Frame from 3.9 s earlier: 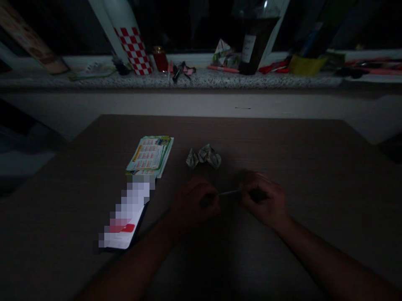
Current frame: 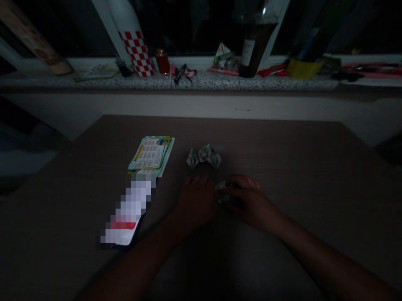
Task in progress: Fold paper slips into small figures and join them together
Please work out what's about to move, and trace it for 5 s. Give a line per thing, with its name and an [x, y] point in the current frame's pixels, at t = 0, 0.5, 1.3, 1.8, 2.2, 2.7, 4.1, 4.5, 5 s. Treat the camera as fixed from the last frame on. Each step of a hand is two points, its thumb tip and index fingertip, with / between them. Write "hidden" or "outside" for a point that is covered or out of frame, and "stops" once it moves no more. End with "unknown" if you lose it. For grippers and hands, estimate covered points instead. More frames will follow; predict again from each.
green and white printed paper slip: [221, 191] [220, 191] [218, 193] [221, 189] [225, 199] hidden [227, 198] [220, 203] [221, 199]
left hand: [217, 194]/[213, 192] [222, 200]/[213, 193] [205, 194]/[204, 189] [213, 197]/[216, 193] [222, 201]/[221, 200] [222, 208]/[223, 208] [213, 196]/[215, 191] [221, 212]/[227, 198] [218, 210]/[220, 205]
right hand: [228, 204]/[219, 192] [230, 204]/[219, 192] [230, 205]/[219, 192] [228, 200]/[221, 196] [232, 204]/[228, 200] [233, 211]/[225, 211] [236, 190]/[231, 185] [228, 200]/[221, 195] [227, 210]/[219, 198]

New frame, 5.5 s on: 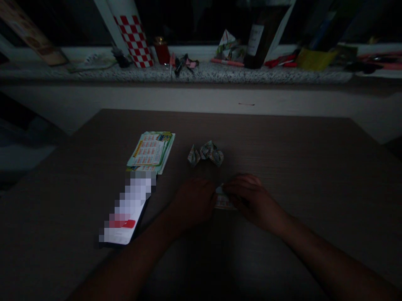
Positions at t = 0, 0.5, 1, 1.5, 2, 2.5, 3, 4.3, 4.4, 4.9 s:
green and white printed paper slip: [222, 198] [222, 197] [226, 198] [222, 197] [222, 196] [227, 193] [228, 187] [221, 192] [220, 196] [220, 199]
left hand: [216, 195]/[213, 196] [218, 193]/[214, 194] [229, 198]/[214, 194] [209, 197]/[202, 198] [208, 197]/[209, 193] [223, 200]/[219, 199] [228, 195]/[225, 195] [223, 195]/[223, 190] [226, 196]/[224, 194] [227, 196]/[227, 195]
right hand: [232, 198]/[223, 191] [226, 199]/[224, 196] [239, 198]/[225, 192] [240, 198]/[225, 190] [231, 199]/[224, 178] [231, 196]/[229, 180] [231, 196]/[233, 177] [237, 191]/[238, 178] [235, 195]/[235, 184] [235, 195]/[232, 197]

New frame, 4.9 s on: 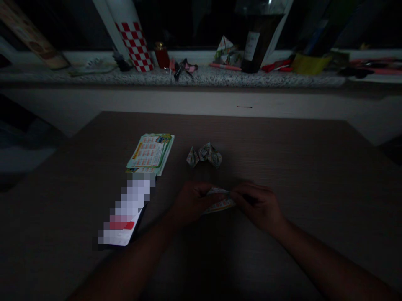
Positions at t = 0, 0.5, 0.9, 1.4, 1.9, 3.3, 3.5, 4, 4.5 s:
green and white printed paper slip: [218, 200] [220, 202] [219, 200] [233, 192] [234, 189] [235, 194] [235, 194] [239, 205] [229, 197]
left hand: [225, 197]/[224, 196] [227, 200]/[227, 199] [226, 197]/[225, 196] [223, 193]/[223, 198] [217, 187]/[219, 184] [224, 192]/[209, 209] [224, 192]/[207, 209] [223, 193]/[215, 211] [215, 199]/[218, 182]
right hand: [233, 196]/[229, 198] [233, 195]/[247, 211] [234, 194]/[234, 199] [231, 194]/[230, 194] [232, 191]/[231, 192] [232, 198]/[230, 200] [234, 197]/[231, 200] [245, 197]/[234, 181] [237, 188]/[232, 179]

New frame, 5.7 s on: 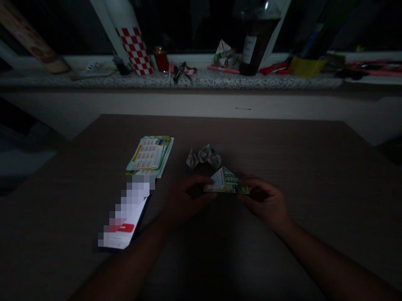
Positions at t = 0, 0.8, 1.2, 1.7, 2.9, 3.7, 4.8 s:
green and white printed paper slip: [225, 182] [225, 181] [227, 180] [227, 181] [222, 187] [222, 192] [226, 188]
left hand: [214, 195]/[213, 182] [213, 192]/[213, 190] [215, 188]/[215, 192] [216, 186]/[210, 189] [227, 194]/[227, 197] [228, 198]/[228, 201] [227, 200]/[228, 201]
right hand: [237, 197]/[239, 186] [238, 193]/[237, 191] [239, 189]/[242, 191] [238, 187]/[244, 193] [234, 192]/[240, 189] [234, 196]/[238, 210] [235, 187]/[241, 210]

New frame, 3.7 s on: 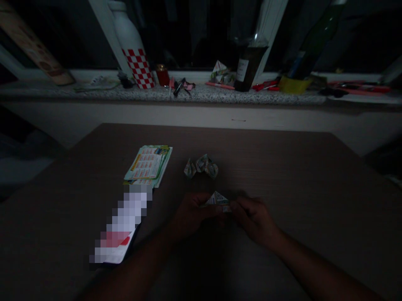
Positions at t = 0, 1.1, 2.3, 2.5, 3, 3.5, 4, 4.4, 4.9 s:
green and white printed paper slip: [219, 201] [223, 198] [225, 198] [224, 196] [224, 192] [223, 190] [222, 190] [222, 190] [224, 194]
left hand: [225, 208]/[225, 211] [224, 210]/[224, 210] [211, 200]/[211, 202] [206, 198]/[206, 199] [197, 193]/[197, 195] [205, 190]/[200, 191] [204, 191]/[203, 189] [210, 196]/[207, 191] [211, 194]/[209, 205]
right hand: [230, 206]/[234, 220] [231, 196]/[237, 220] [238, 197]/[248, 214] [241, 194]/[251, 210] [246, 191]/[256, 207] [241, 197]/[243, 218] [239, 198]/[240, 215] stops

